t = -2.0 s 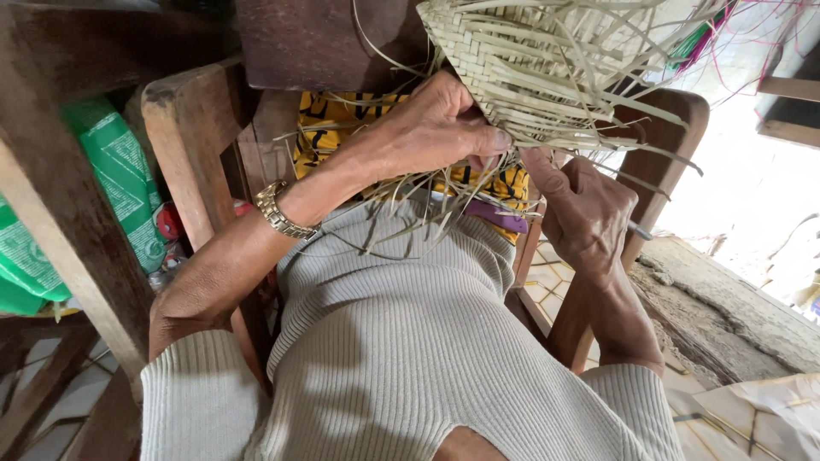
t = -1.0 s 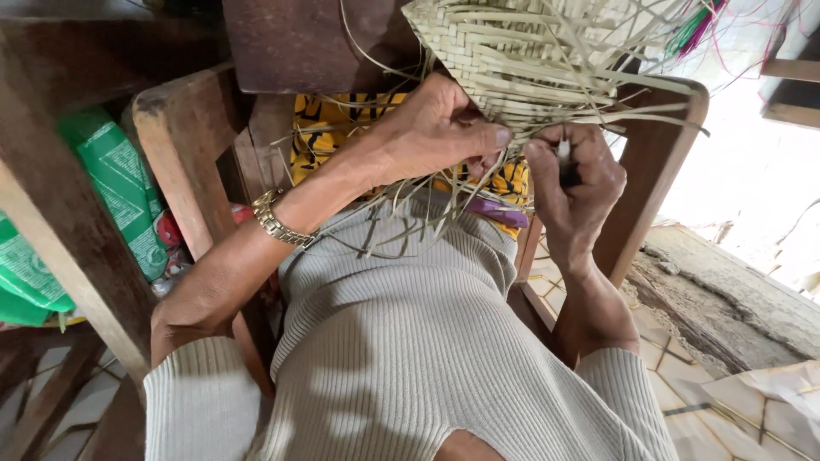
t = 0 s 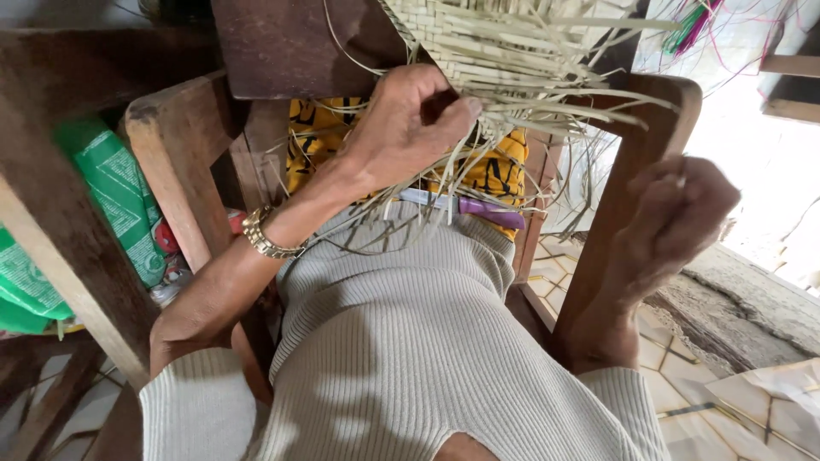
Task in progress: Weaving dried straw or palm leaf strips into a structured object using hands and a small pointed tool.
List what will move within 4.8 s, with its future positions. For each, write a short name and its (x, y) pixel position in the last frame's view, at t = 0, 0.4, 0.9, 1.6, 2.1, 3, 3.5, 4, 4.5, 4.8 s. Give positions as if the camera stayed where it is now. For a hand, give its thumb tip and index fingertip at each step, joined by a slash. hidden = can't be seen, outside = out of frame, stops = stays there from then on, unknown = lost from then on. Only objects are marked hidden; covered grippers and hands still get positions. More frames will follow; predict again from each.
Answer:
woven palm leaf basket: (519, 45) (515, 47) (509, 48) (500, 47) (497, 40) outside outside outside stops
slim pointed metal tool: (676, 187) (611, 183) (604, 177) (579, 148) (574, 135) (573, 117) (570, 120) (553, 131) stops
purple-handled knife: (464, 205) (464, 205) (464, 205) (464, 205) (464, 205) (464, 205) (464, 205) (464, 205) (462, 200) (483, 209)
pale palm leaf strip: hidden hidden hidden hidden hidden hidden (535, 203) (462, 23) (502, 51) (497, 32)
left hand: (478, 105)/(451, 131) (480, 101)/(462, 131) (480, 111)/(453, 139) (472, 107)/(465, 123) (461, 113)/(449, 124) (446, 95)/(464, 83) (444, 225)/(460, 221) (436, 154)/(432, 140) (433, 177)/(443, 175) (435, 192)/(443, 181)
right hand: (660, 184)/(655, 183) (547, 130)/(536, 118) (552, 126)/(520, 123) (522, 117)/(498, 114) (520, 116)/(500, 127) (509, 105)/(490, 93) (514, 106)/(492, 104) (461, 222)/(456, 214) (450, 212)/(452, 198) (446, 211)/(456, 203)

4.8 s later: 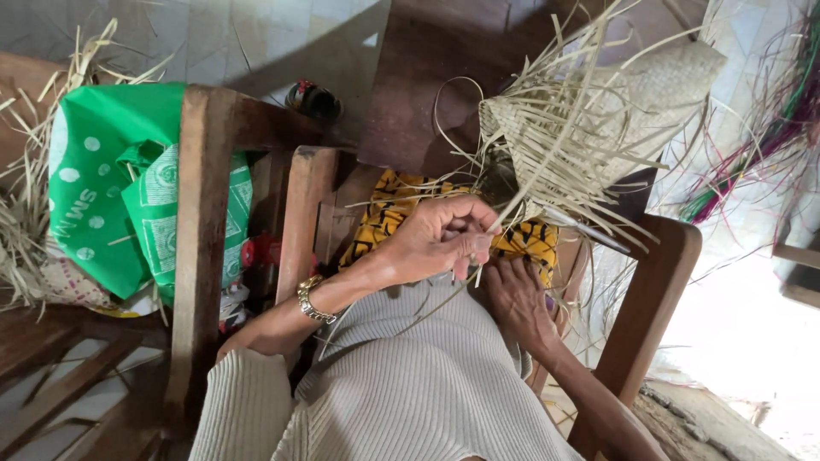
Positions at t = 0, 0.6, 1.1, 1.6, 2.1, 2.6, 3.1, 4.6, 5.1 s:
woven palm leaf basket: (589, 122) (589, 122) (589, 122) (589, 122) (589, 122) (589, 122) (589, 122) (572, 139) (570, 142)
purple-handled knife: (515, 288) (568, 314) (511, 241) (491, 300) (498, 299) (460, 285) (475, 276) (497, 283) (497, 283)
pale palm leaf strip: (553, 147) (529, 131) (542, 186) (490, 177) (422, 267) hidden hidden hidden hidden
left hand: (493, 239)/(499, 234) (487, 233)/(494, 221) (493, 247)/(499, 243) (465, 223)/(490, 228) (424, 254)/(440, 256) (91, 216)/(123, 218) unknown
right hand: (482, 286)/(491, 283) (571, 323)/(559, 321) (497, 247)/(505, 261) (476, 286)/(489, 296) (488, 315)/(494, 309) (467, 303)/(480, 308) (490, 299)/(490, 283) (557, 212)/(557, 209) (552, 212)/(556, 211)

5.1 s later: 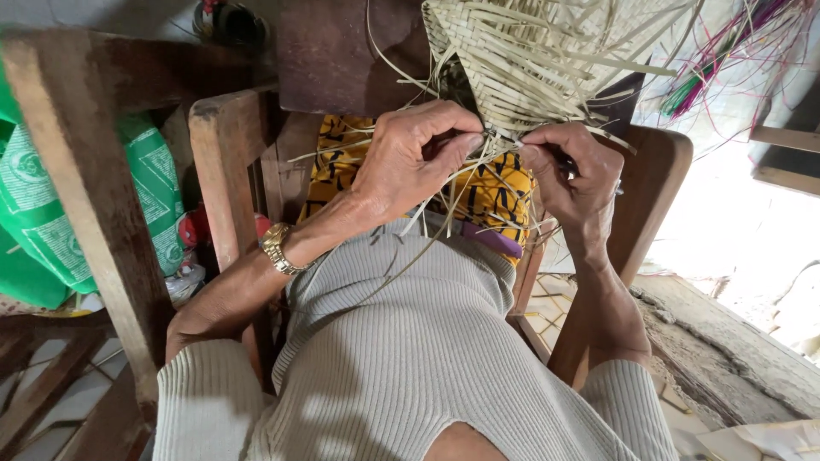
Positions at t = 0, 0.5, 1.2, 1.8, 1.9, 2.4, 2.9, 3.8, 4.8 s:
woven palm leaf basket: (538, 51) (532, 54) (535, 66) (545, 75) (544, 77) (543, 77) (546, 73) (554, 65) (553, 67)
slim pointed metal tool: (561, 161) (565, 174) (575, 182) (587, 187) (585, 189) (587, 196) (622, 226) (652, 227) (630, 198)
left hand: (473, 130)/(487, 126) (492, 134)/(470, 139) (496, 147)/(480, 151) (515, 156)/(496, 165) (512, 149)/(484, 162) (512, 144)/(492, 162) (511, 134)/(498, 153) (506, 117)/(499, 137) (506, 128)/(466, 145)
right hand: (521, 147)/(526, 145) (516, 153)/(514, 155) (549, 158)/(516, 140) (545, 158)/(525, 149) (552, 164)/(522, 145) (554, 164)/(525, 149) (595, 180)/(577, 163) (644, 206)/(638, 217) (561, 144)/(534, 135)

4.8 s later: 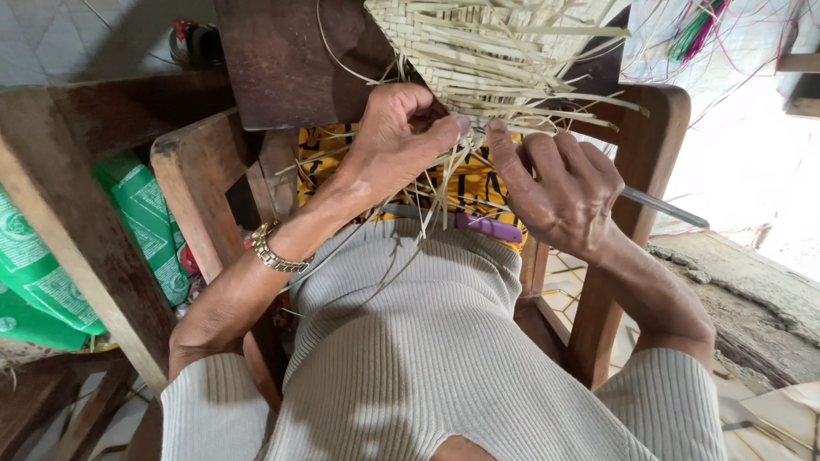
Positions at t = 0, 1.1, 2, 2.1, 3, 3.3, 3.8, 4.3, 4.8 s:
woven palm leaf basket: (493, 49) (488, 50) (503, 23) (511, 25) stops
slim pointed metal tool: (596, 179) (561, 149) (548, 125) (548, 126) (540, 141) stops
purple-handled knife: (459, 220) (459, 220) (459, 220) (459, 220) (461, 239) (566, 235) (497, 159) (449, 266) (426, 256)
yellowish palm leaf strip: hidden hidden (339, 41) (381, 39) (446, 44) (482, 51) (470, 191) (379, 138) outside
left hand: (468, 117)/(427, 142) (461, 115)/(427, 135) (431, 152)/(425, 144) (423, 144)/(424, 136) (440, 168)/(445, 168) (454, 178)/(461, 175) (465, 200)/(472, 200) (378, 255)/(420, 248) outside/(30, 228)
right hand: (530, 124)/(494, 121) (501, 124)/(473, 114) (488, 107)/(491, 106) (491, 138)/(490, 133) (474, 252)/(473, 253) (551, 247)/(550, 237) (492, 171)/(488, 181) (444, 278)/(459, 262) (430, 258)/(434, 248)

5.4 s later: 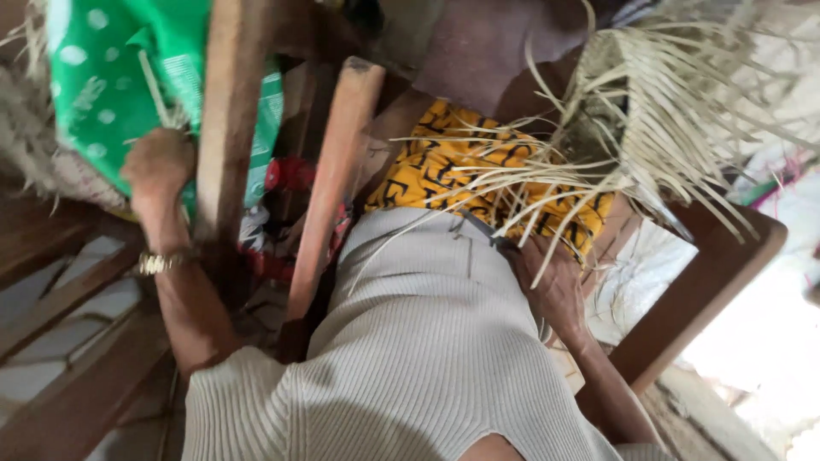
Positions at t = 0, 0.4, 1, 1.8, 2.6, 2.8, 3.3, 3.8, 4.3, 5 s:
woven palm leaf basket: (679, 109) (679, 109) (679, 109) (688, 101) (689, 106) (688, 103) (682, 106) (678, 108) (676, 119) (663, 121)
slim pointed metal tool: (669, 220) (669, 220) (679, 218) (693, 216) (690, 207) (691, 201) (683, 201) (687, 215) (685, 231) (678, 244)
purple-handled knife: (496, 236) (536, 251) stops
left hand: (173, 147)/(176, 155) (418, 71)/(434, 48) (595, 153)/(620, 140) (648, 189)/(652, 180) (640, 158)/(636, 153) (643, 152)/(640, 146) (638, 157)/(634, 150) (646, 156)/(595, 133) (637, 179)/(592, 180) (613, 177)/(586, 180)
right hand: (512, 251)/(519, 249) (582, 271)/(579, 258) (650, 184)/(662, 181) (665, 181)/(665, 182) (656, 175)/(655, 167) (654, 171)/(654, 165) (649, 171)/(645, 166) (658, 187)/(638, 187) (652, 193)/(637, 183) (650, 207)/(630, 184)

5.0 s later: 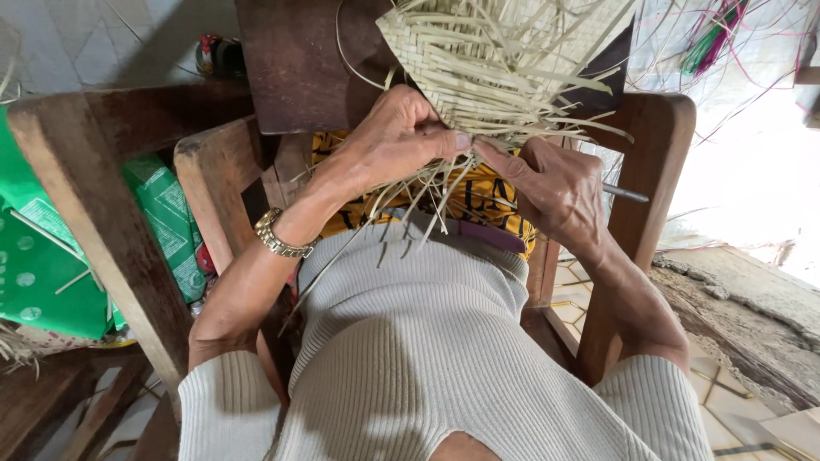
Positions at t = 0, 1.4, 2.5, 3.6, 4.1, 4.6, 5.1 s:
woven palm leaf basket: (502, 61) (496, 59) (492, 59) (505, 9) (502, 2) outside (502, 0)
slim pointed metal tool: (566, 177) (577, 174) (569, 170) (576, 189) (563, 177) (566, 170) (545, 161)
left hand: (469, 143)/(439, 160) (462, 116)/(438, 142) (457, 121)/(422, 148) (461, 126)/(448, 143) (455, 128)/(446, 146) (451, 121)/(442, 136) (452, 119)/(439, 132)
right hand: (531, 149)/(485, 144) (524, 127)/(495, 123) (495, 136)/(467, 130) (523, 155)/(471, 133) (521, 143)/(478, 117) (511, 140)/(463, 122) (494, 139)/(465, 130)

